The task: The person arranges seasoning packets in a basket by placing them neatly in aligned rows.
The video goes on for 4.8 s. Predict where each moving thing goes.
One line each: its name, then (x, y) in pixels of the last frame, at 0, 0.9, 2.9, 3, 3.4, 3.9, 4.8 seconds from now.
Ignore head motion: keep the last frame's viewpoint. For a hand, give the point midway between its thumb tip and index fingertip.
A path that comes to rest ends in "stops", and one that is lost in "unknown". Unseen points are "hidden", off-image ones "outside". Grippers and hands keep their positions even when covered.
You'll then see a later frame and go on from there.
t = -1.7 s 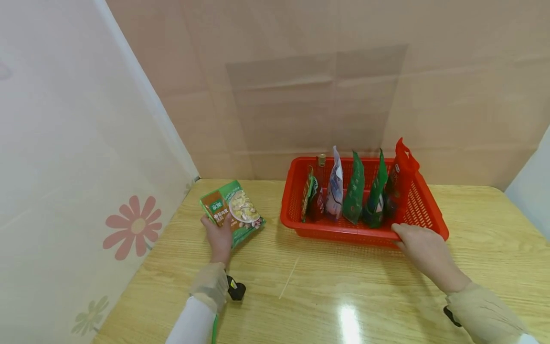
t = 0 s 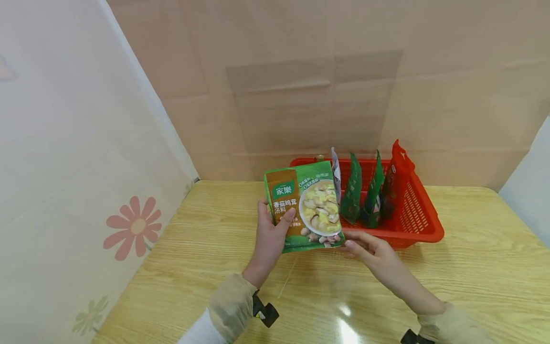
green soup seasoning packet: (304, 207) (316, 210) hidden hidden (268, 208) (276, 185) (299, 182)
left hand: (291, 203) (302, 211) unknown
right hand: (350, 239) (350, 242) (401, 246) stops

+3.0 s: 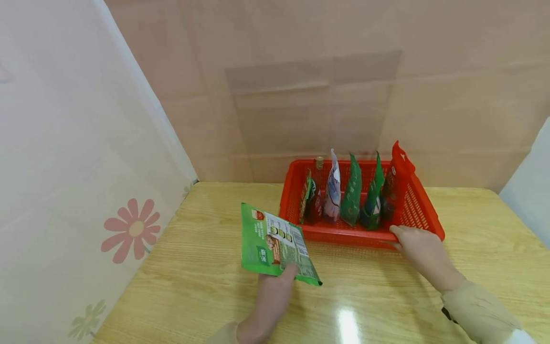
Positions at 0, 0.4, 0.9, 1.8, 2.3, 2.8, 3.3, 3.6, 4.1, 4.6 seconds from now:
green soup seasoning packet: hidden (267, 211) (275, 186) (298, 184) (299, 186) (305, 189) stops

